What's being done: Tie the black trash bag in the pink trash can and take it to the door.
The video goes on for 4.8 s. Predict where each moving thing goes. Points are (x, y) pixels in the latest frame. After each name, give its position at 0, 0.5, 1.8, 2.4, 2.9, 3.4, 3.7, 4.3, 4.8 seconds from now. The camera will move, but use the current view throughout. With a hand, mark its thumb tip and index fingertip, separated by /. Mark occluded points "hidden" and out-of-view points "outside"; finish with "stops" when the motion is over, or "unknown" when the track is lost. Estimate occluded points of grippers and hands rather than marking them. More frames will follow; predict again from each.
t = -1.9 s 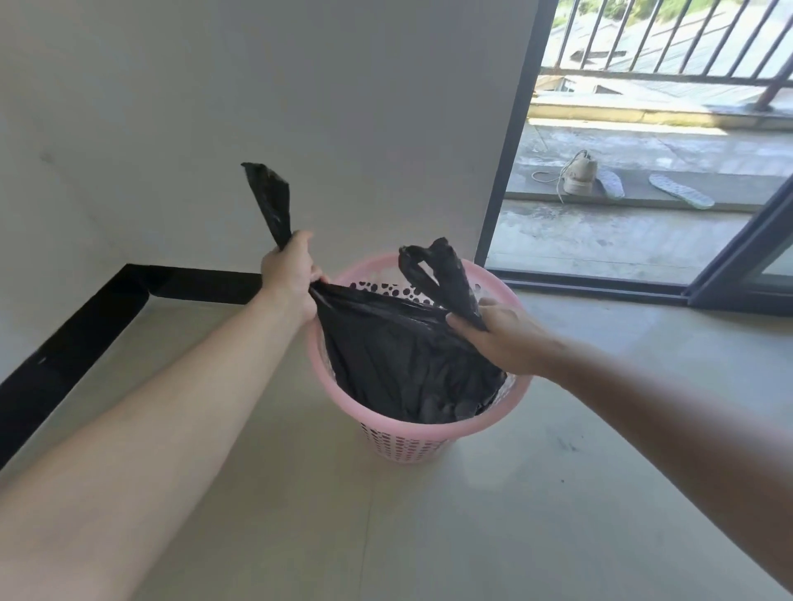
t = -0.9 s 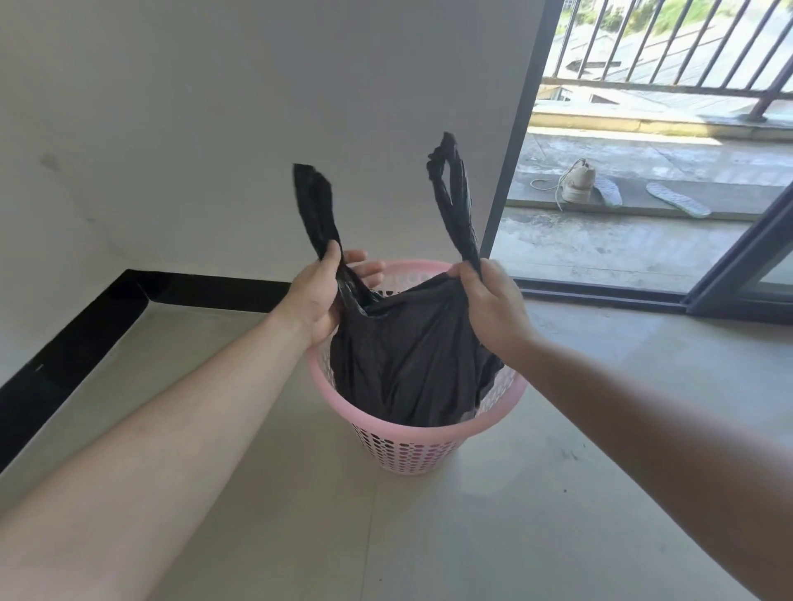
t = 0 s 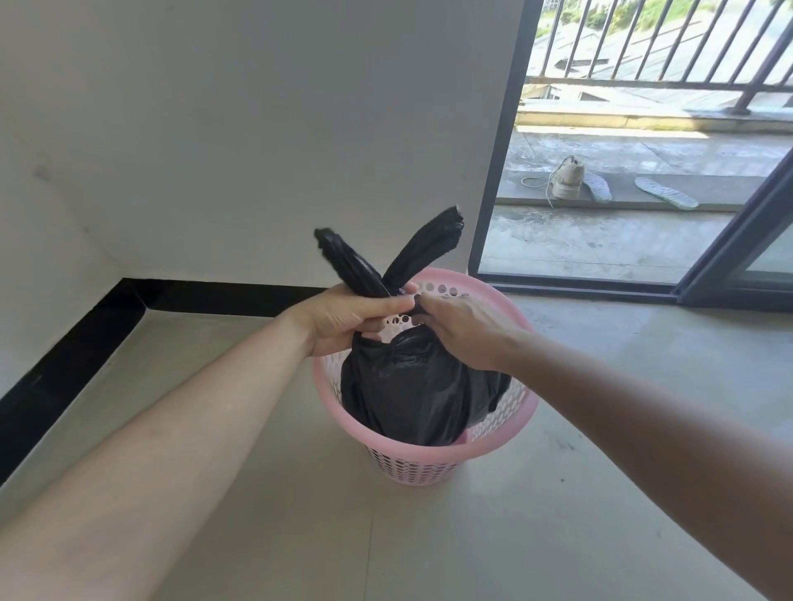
filled black trash bag: (415, 384) (426, 382) (421, 382) (421, 383) (422, 369) (439, 355) (448, 350) (465, 362) (461, 370)
left hand: (412, 300)/(418, 302) (408, 272)/(427, 294) (385, 299)/(402, 291) (375, 281)/(369, 262) (368, 236)/(371, 257) (345, 247)/(348, 257) (345, 253)/(339, 278) (420, 213)/(414, 262) (418, 343)/(395, 292)
right hand: (418, 312)/(412, 307) (437, 287)/(437, 288) (417, 307)/(420, 317) (412, 329)/(412, 335) (451, 243)/(427, 246) (500, 240)/(497, 250) (571, 258)/(567, 270) (476, 208)/(470, 214) (528, 313)/(528, 326)

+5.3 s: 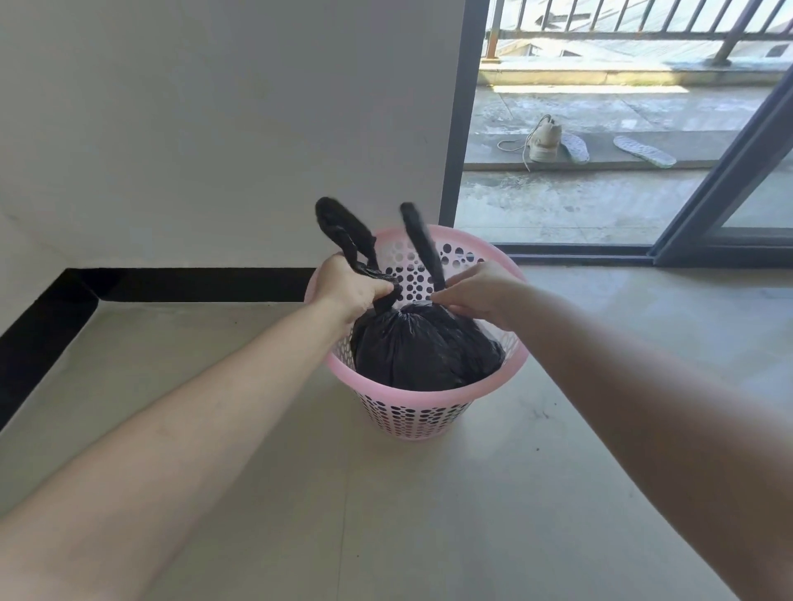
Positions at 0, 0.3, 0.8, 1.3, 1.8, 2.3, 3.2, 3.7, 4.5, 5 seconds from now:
filled black trash bag: (424, 347) (423, 352) (424, 349) (416, 330) (399, 331) (396, 334) (398, 339) (395, 351) (420, 334) (396, 320)
left hand: (396, 287)/(377, 271) (398, 313)/(369, 274) (371, 274)/(379, 301) (395, 286)/(385, 283) (345, 248)/(361, 257) (354, 266)/(361, 266) (376, 262)/(387, 265) (360, 267)/(377, 273) (383, 255)/(403, 247) (361, 283)/(324, 265)
right hand: (433, 302)/(440, 298) (421, 294)/(432, 293) (419, 294)/(429, 300) (424, 233)/(421, 237) (407, 268)/(393, 274) (399, 269)/(395, 271) (409, 209)/(403, 256) (418, 194)/(399, 197) (473, 150)/(466, 202) (434, 205)/(444, 210)

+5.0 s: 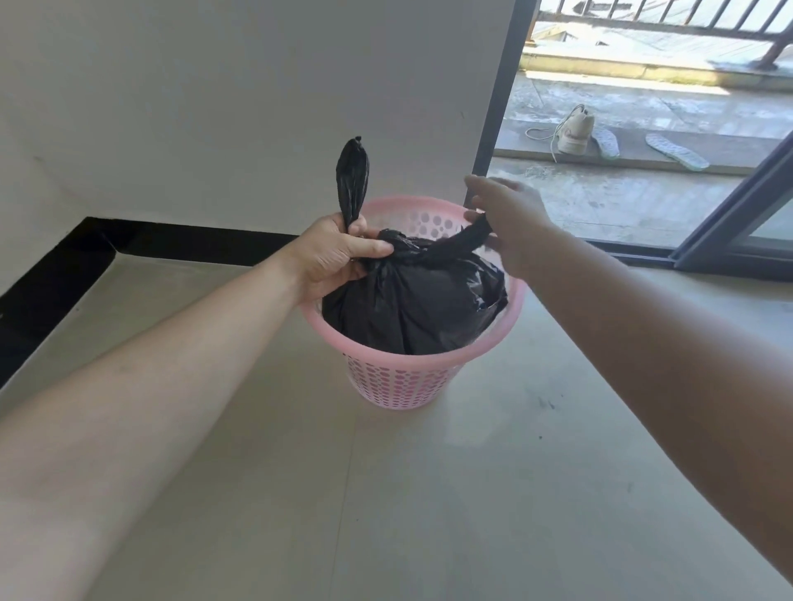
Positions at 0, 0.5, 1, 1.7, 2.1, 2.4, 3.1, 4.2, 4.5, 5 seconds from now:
filled black trash bag: (419, 295) (415, 300) (407, 293) (404, 292) (395, 292) (396, 292) (402, 296) (407, 299) (412, 304) (407, 299)
left hand: (388, 254)/(354, 231) (392, 256)/(358, 236) (393, 234)/(352, 225) (393, 237)/(356, 221) (380, 229)/(341, 216) (390, 244)/(353, 226) (381, 252)/(361, 225) (379, 246)/(373, 226) (388, 257)/(371, 238) (348, 203)/(360, 207)
right hand: (469, 180)/(477, 188) (413, 257)/(399, 243) (428, 221)/(428, 242) (420, 243)/(416, 265) (406, 229)/(426, 270) (416, 263)/(431, 280) (404, 249)/(391, 239) (400, 250)/(400, 257) (400, 236)/(393, 237) (436, 248)/(432, 238)

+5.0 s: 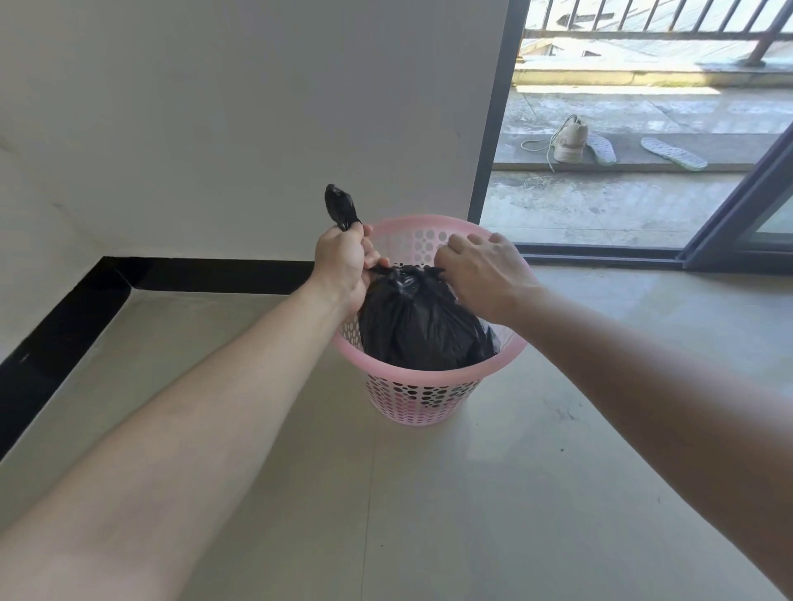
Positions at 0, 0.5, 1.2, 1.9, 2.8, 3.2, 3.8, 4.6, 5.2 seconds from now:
filled black trash bag: (419, 320) (426, 322) (437, 119) hidden hidden hidden hidden hidden hidden
left hand: (356, 230)/(367, 233) (376, 266)/(360, 243) (361, 77)/(370, 82) unknown
right hand: (443, 267)/(439, 258) (460, 259)/(457, 261) (480, 29)/(477, 26) unknown

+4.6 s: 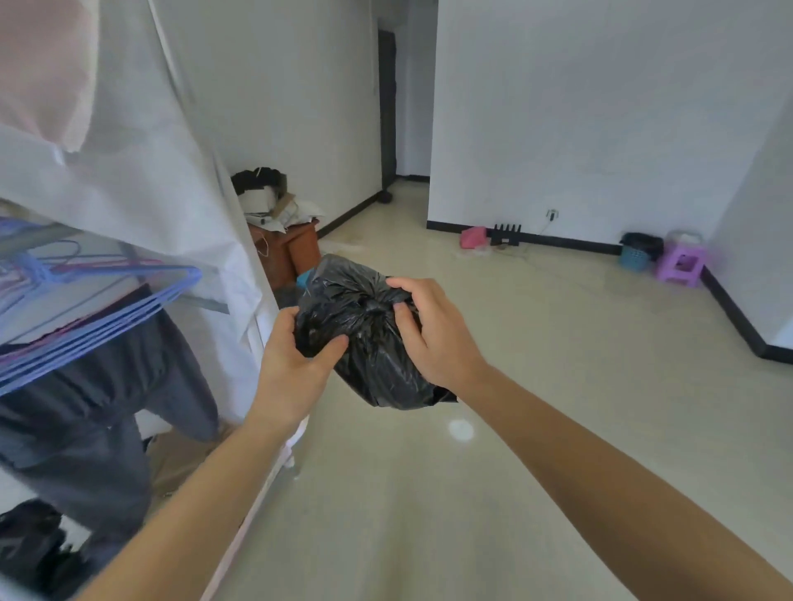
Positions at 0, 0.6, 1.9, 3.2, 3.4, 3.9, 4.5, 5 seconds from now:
filled black trash bag: (365, 332) (416, 219) (408, 144) (398, 136) (391, 134) (387, 138) (385, 177) (381, 205)
left hand: (344, 336)/(323, 313) (404, 199)/(397, 189) (403, 131)/(403, 125) (397, 120)/(396, 119) (390, 119)/(390, 117) (383, 123)/(385, 122) (382, 159)/(383, 158) (378, 187)/(378, 190)
right hand: (400, 304)/(392, 282) (431, 192)/(429, 182) (416, 127)/(415, 123) (401, 121)/(401, 118) (395, 121)/(395, 118) (389, 124)/(390, 123) (387, 161)/(388, 161) (383, 190)/(384, 190)

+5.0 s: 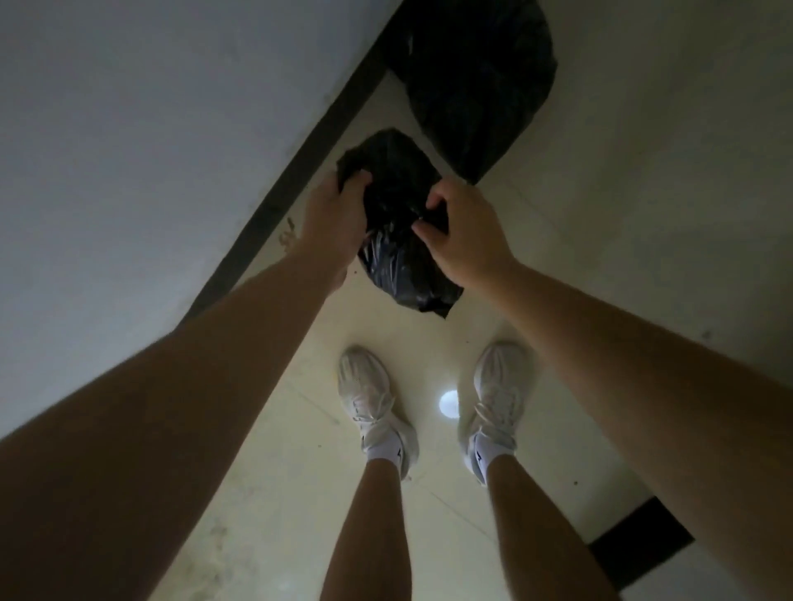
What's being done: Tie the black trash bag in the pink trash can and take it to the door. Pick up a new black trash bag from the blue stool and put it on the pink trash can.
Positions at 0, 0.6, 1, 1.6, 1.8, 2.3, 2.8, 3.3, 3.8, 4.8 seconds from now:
filled black trash bag: (396, 223) (403, 199) (403, 199) hidden hidden hidden hidden hidden hidden hidden
left hand: (367, 178)/(369, 175) (252, 172)/(192, 113) unknown
right hand: (418, 223)/(431, 207) (437, 167)/(452, 88) unknown

